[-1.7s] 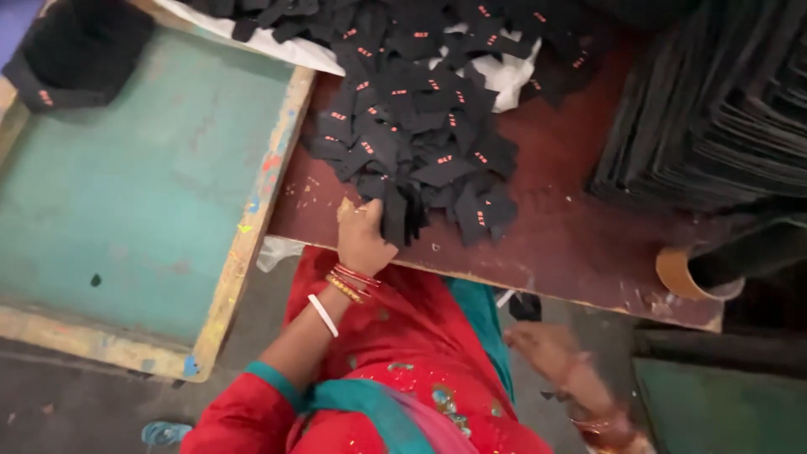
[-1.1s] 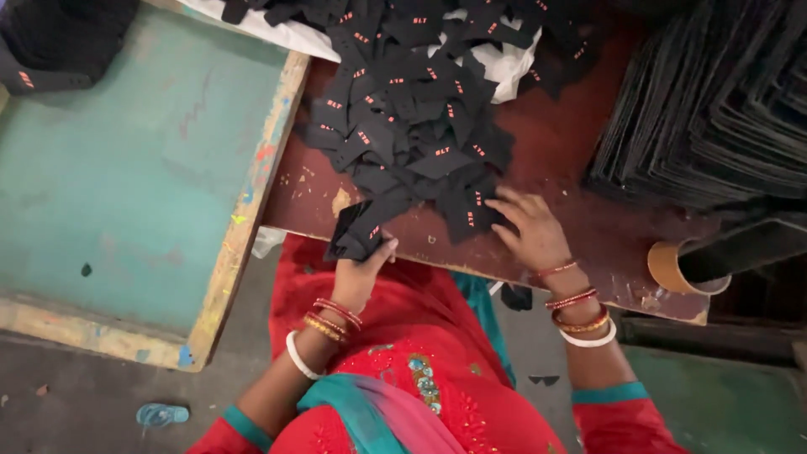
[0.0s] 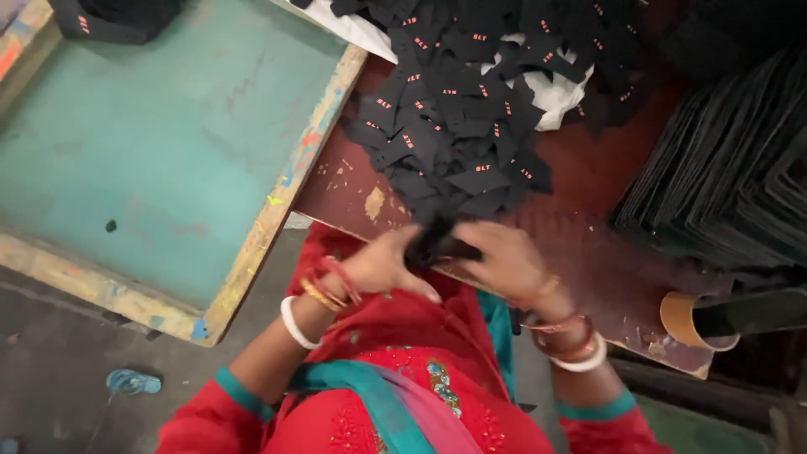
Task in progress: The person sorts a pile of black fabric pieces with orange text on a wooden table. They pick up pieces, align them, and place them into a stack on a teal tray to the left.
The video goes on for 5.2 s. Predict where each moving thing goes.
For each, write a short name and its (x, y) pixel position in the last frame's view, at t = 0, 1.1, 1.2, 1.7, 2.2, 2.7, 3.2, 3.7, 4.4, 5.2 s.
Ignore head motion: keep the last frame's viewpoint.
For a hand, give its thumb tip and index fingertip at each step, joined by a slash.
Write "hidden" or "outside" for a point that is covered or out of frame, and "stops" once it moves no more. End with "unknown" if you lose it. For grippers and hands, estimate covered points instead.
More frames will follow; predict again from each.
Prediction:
bundle of black fabric pieces: (429, 243) (399, 195) (433, 226) (366, 206) (361, 201) (357, 196) (361, 193) (316, 194) (310, 194) (359, 201)
left hand: (433, 274)/(427, 218) (439, 232)/(428, 192) (443, 255)/(438, 217) (407, 224)/(396, 202) (392, 212)/(389, 208) (380, 205)/(382, 194) (394, 220)/(380, 189) (361, 212)/(349, 195) (355, 224)/(340, 193) (388, 239)/(382, 218)
right hand: (449, 267)/(456, 248) (499, 236)/(480, 226) (464, 241)/(446, 236) (457, 195)/(446, 177) (466, 104)/(484, 93) (448, 171)/(443, 158) (443, 220)/(437, 211) (459, 160)/(467, 144) (417, 184)/(424, 157) (510, 150)/(535, 138)

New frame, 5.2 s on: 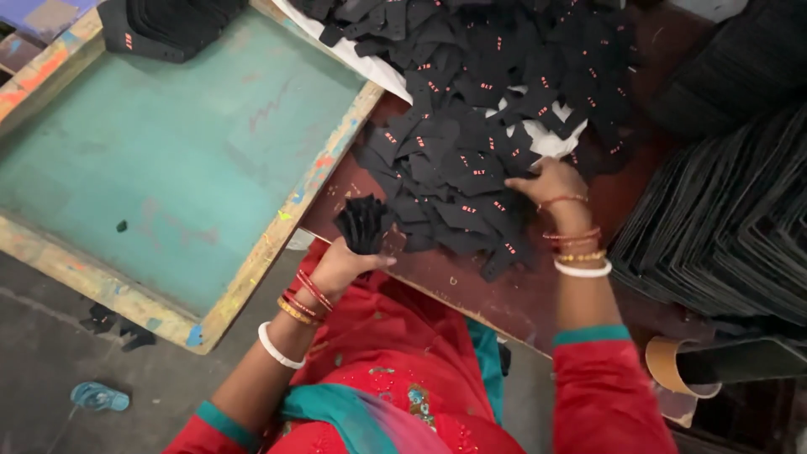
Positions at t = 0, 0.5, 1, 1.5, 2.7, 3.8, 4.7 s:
bundle of black fabric pieces: (363, 223) (367, 224) (368, 222) (380, 210) (372, 202) (420, 236) (468, 254)
left hand: (388, 261)/(384, 240) (392, 261)/(387, 246) (393, 259)/(397, 236) (398, 228)/(402, 225) (394, 245)/(397, 235) (405, 272)/(420, 229) (455, 287)/(458, 220)
right hand: (508, 186)/(532, 178) (528, 193)/(543, 177) (493, 145)/(482, 124) (457, 191)/(438, 167) (453, 177)/(457, 152) (431, 277)/(441, 173) (442, 290)/(498, 214)

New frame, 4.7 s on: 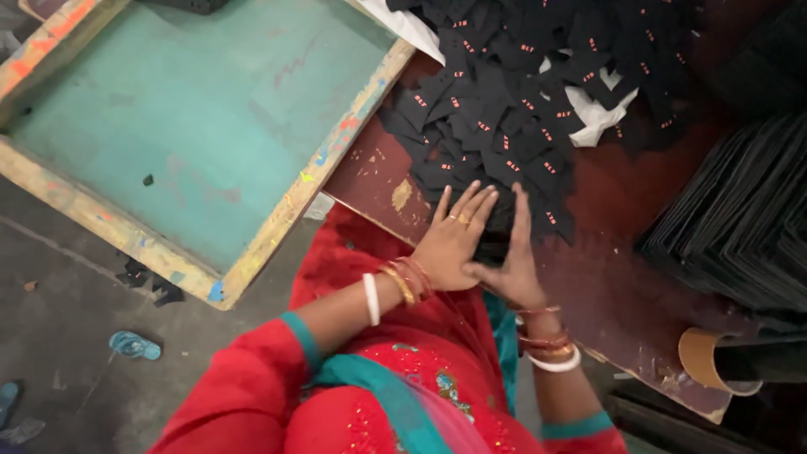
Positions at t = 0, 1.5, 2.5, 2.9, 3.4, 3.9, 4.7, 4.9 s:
bundle of black fabric pieces: (496, 230) (472, 223) outside outside outside outside (126, 21) (126, 21)
left hand: (479, 262)/(487, 192) (477, 251)/(475, 198) outside outside outside outside (360, 172)/(353, 152) (409, 197)/(378, 141)
right hand: (465, 265)/(532, 188) (454, 248)/(482, 213) (117, 4)/outside (210, 29)/outside (160, 25)/outside (343, 178)/(345, 153) (460, 108)/(475, 91) (455, 137)/(450, 125)

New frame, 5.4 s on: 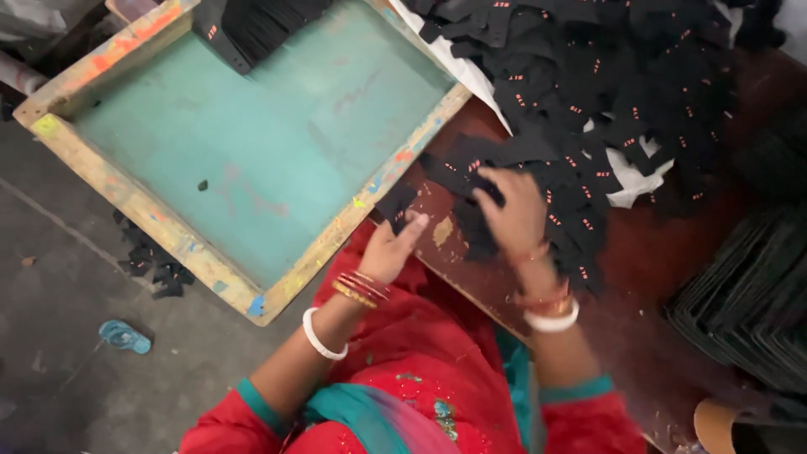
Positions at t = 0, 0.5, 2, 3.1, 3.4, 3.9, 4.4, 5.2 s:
bundle of black fabric pieces: (397, 206) (392, 191) (429, 229) (429, 250) (471, 273) (441, 239) (448, 248) (495, 268)
black fabric piece with orange text: hidden hidden hidden hidden (583, 281) (561, 314) hidden hidden
left hand: (421, 222)/(424, 228) (413, 201)/(418, 202) (442, 241)/(448, 245) (438, 270)/(430, 256) (474, 309)/(480, 251) (460, 270)/(449, 262) (458, 272)/(457, 270) (505, 300)/(510, 261)
right hand: (464, 207)/(466, 181) (479, 215)/(493, 189) (522, 234)/(549, 229) (507, 277)/(520, 258) (494, 303)/(502, 291) (555, 305)/(581, 289) (572, 199)/(592, 189) (533, 290)/(530, 277)

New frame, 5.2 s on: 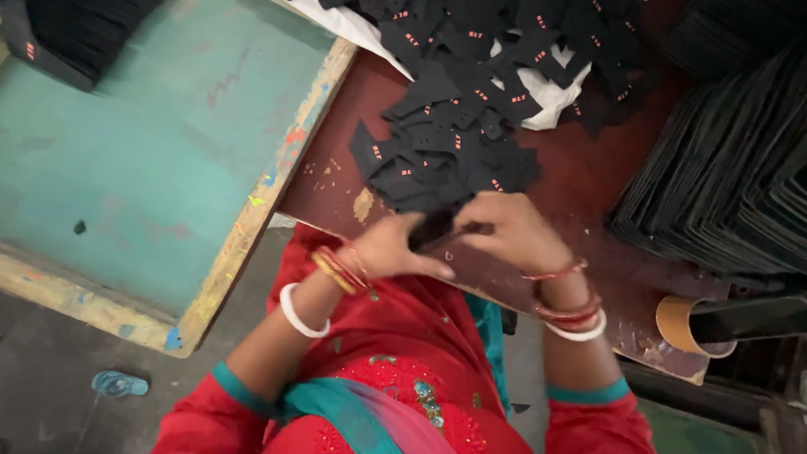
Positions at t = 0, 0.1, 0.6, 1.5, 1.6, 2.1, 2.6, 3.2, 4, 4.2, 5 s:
bundle of black fabric pieces: (431, 228) (429, 218) (395, 204) (387, 182) (358, 172) (353, 187) (316, 171) (321, 181) (363, 196) (334, 193) (348, 191)
left hand: (446, 259)/(444, 217) (441, 252)/(434, 223) (423, 222)/(421, 206) (405, 216)/(402, 207) (386, 198)/(379, 201) (368, 206)/(344, 175) (354, 193)/(345, 180) (357, 201)/(353, 197) (386, 225)/(385, 218) (372, 214)/(364, 210) (380, 206)/(377, 206)
right hand: (475, 238)/(469, 226) (476, 218)/(468, 205) (428, 232)/(431, 210) (414, 165)/(415, 148) (419, 103)/(433, 81) (397, 171)/(396, 166) (457, 176)/(466, 145) (458, 124)/(469, 103) (410, 165)/(409, 145) (455, 133)/(473, 97) (439, 135)/(447, 117)

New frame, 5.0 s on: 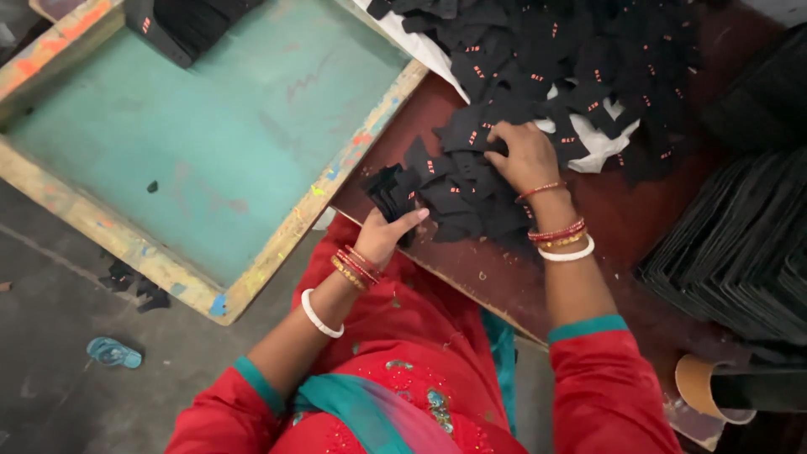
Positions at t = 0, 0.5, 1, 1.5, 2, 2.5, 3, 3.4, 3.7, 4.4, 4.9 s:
bundle of black fabric pieces: (393, 195) (384, 189) (379, 187) (376, 186) (365, 184) (378, 193) (350, 181) (378, 193) (403, 202) (398, 204) (428, 220)
left hand: (422, 215)/(418, 215) (405, 200)/(408, 198) (412, 199)/(408, 196) (407, 195)/(407, 194) (399, 200)/(392, 188) (398, 223)/(398, 208) (381, 201)/(378, 184) (409, 218)/(410, 198) (430, 227)/(429, 200) (431, 232)/(430, 216) (450, 249)/(447, 227)
right hand: (487, 159)/(498, 142) (436, 177)/(438, 172) (486, 127)/(494, 124) (444, 165)/(454, 153) (489, 167)/(516, 157) (428, 192)/(417, 175) (413, 176)/(420, 152) (529, 183)/(539, 162) (507, 202)/(520, 185) (519, 227)/(535, 211) (498, 241)/(509, 229)

